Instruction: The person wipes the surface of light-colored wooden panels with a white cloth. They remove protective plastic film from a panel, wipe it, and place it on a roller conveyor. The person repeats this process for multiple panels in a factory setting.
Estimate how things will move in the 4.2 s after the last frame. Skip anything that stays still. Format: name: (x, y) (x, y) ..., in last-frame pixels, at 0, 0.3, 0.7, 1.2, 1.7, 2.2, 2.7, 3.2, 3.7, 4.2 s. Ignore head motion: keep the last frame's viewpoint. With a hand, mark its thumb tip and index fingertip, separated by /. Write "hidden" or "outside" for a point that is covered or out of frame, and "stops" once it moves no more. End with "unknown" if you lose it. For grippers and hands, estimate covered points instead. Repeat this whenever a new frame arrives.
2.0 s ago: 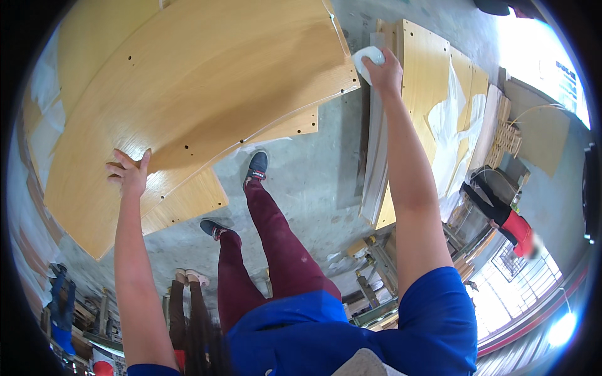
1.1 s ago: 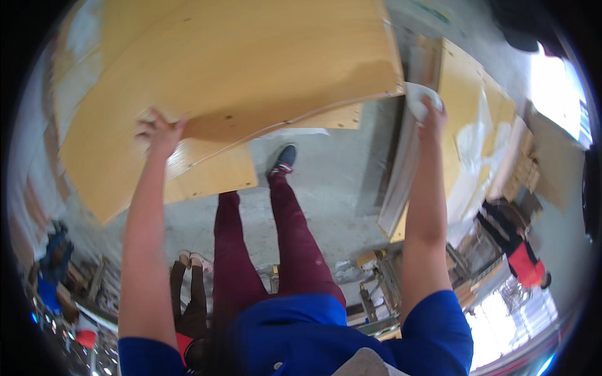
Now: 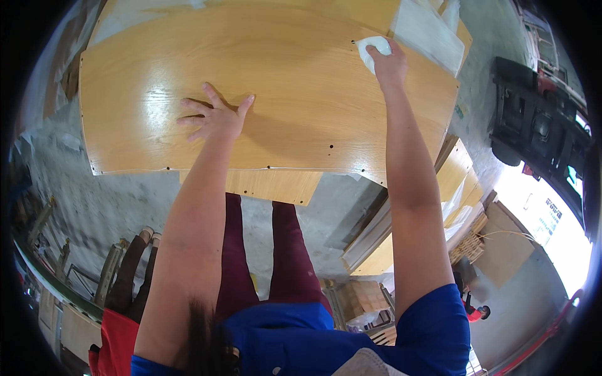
white plastic glue bag: (373, 51) (369, 49) (367, 67) (357, 119) (346, 154) (344, 160) (355, 185) (306, 307) (345, 346) (300, 345)
right hand: (366, 46)/(378, 39) (366, 45)/(377, 39) (362, 63)/(375, 56) (352, 117)/(361, 111) (343, 153)/(351, 146) (340, 161)/(347, 155) (359, 180)/(357, 168) (332, 295)/(292, 300) (362, 345)/(354, 346) (298, 347)/(309, 340)

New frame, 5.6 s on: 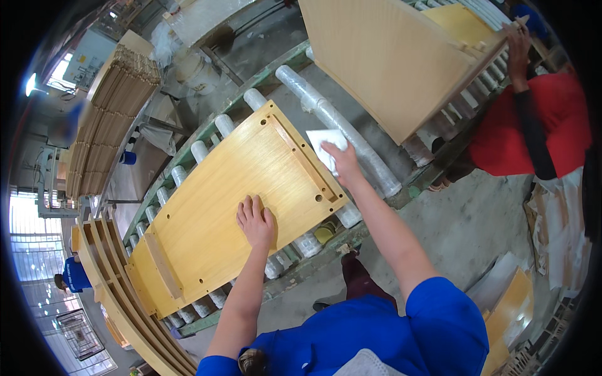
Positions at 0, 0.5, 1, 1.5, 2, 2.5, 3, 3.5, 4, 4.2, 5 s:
white plastic glue bag: (326, 146) (285, 114) (296, 133) (336, 183) (358, 182) (295, 104) (284, 97) (287, 102) (318, 139) (317, 139) (347, 177)
right hand: (323, 145)/(326, 138) (280, 118)/(287, 107) (294, 136)/(296, 127) (335, 188)/(334, 175) (357, 188)/(352, 164) (285, 99)/(293, 91) (276, 97)/(280, 86) (281, 101)/(284, 92) (312, 137)/(315, 125) (312, 138)/(315, 127) (343, 175)/(346, 165)

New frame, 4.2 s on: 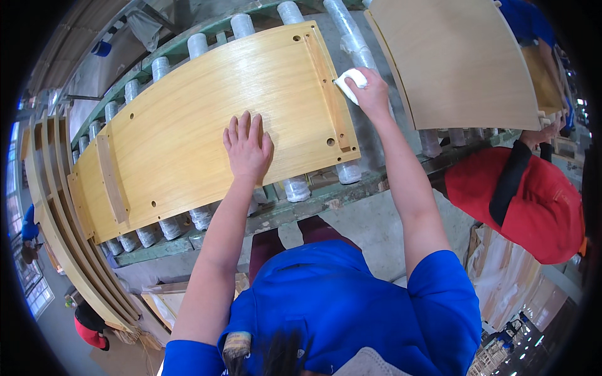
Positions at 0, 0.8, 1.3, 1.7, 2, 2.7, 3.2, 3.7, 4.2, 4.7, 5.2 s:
white plastic glue bag: (350, 83) (366, 133) (371, 153) (399, 163) (322, 183) (161, 181) (122, 128) (125, 172) (151, 218) (132, 133) (130, 119)
left hand: (265, 134)/(258, 117) (264, 132)/(257, 115) (265, 132)/(258, 113) (288, 123)/(277, 104) (228, 159)/(227, 146) (121, 194)/(112, 187) (124, 197)/(115, 189) (125, 196)/(116, 187) stops
right hand: (347, 79)/(353, 70) (363, 130)/(370, 121) (369, 150)/(374, 141) (412, 162)/(398, 142) (323, 195)/(314, 162) (154, 175)/(155, 167) (118, 132)/(123, 119) (124, 175)/(124, 165) (148, 220)/(150, 209) (126, 134)/(136, 123) (124, 120)/(133, 110)

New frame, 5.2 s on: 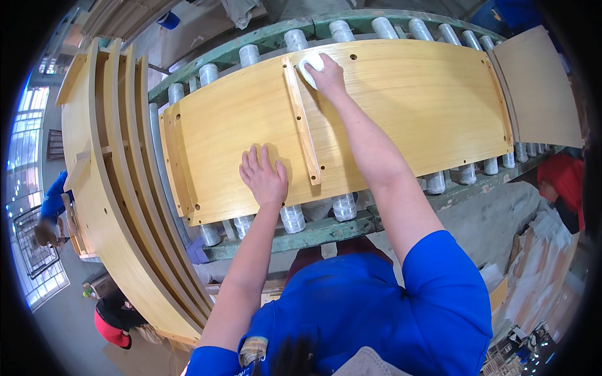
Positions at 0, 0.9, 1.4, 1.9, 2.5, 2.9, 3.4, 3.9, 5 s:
white plastic glue bag: (310, 67) (334, 135) (345, 172) (345, 175) (334, 155) (191, 181) (179, 211) (184, 209) (169, 154)
right hand: (305, 64)/(315, 58) (328, 133)/(335, 125) (340, 172)/(345, 164) (341, 177)/(345, 168) (333, 168)/(323, 130) (183, 183)/(184, 171) (180, 218)/(177, 207) (185, 214)/(182, 204) (169, 160)/(166, 150)

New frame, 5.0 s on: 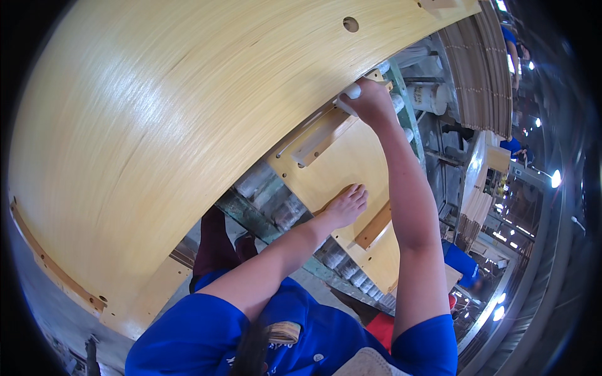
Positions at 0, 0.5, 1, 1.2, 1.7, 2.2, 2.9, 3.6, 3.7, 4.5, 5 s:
white plastic glue bag: (349, 95) (384, 77) (371, 89) (365, 95) (348, 112) (343, 107) (342, 107) (340, 108) (348, 102) (375, 246) (353, 258)
left hand: (359, 208)/(366, 196) (359, 211)/(365, 199) (359, 212)/(364, 200) (359, 211)/(364, 200) (359, 210)/(363, 199) (358, 212)/(363, 201) (360, 213)/(364, 203) (358, 211)/(362, 201) (358, 211)/(361, 202) (348, 208)/(358, 195) (297, 232)/(301, 228)
right hand: (343, 96)/(347, 83) (376, 74)/(385, 64) (384, 65)/(392, 61) (383, 64)/(392, 61) (344, 108)/(348, 98) (337, 103)/(339, 92) (374, 74)/(378, 60) (333, 100)/(336, 90) (341, 95)/(342, 82) (384, 252)/(377, 228) (345, 257)/(336, 241)

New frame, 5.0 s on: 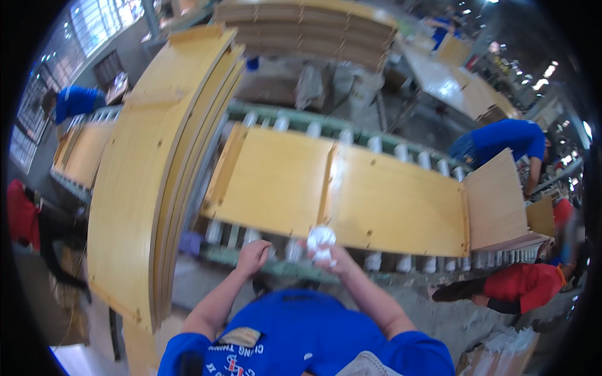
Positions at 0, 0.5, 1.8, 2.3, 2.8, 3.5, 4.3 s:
white plastic glue bag: (321, 243) (229, 218) (213, 213) (245, 221) (294, 234) (315, 238) (364, 246)
left hand: (251, 251)/(253, 247) (193, 332)/(192, 332) (193, 317)/(194, 317) (195, 315)/(195, 315) (196, 310)/(196, 307) (207, 305)/(205, 303) (229, 297)/(225, 294)
right hand: (304, 245)/(290, 239) (222, 219)/(229, 212) (208, 216)/(217, 206) (239, 225)/(250, 216) (286, 235)/(298, 229) (309, 240)/(321, 234) (359, 247)/(370, 244)

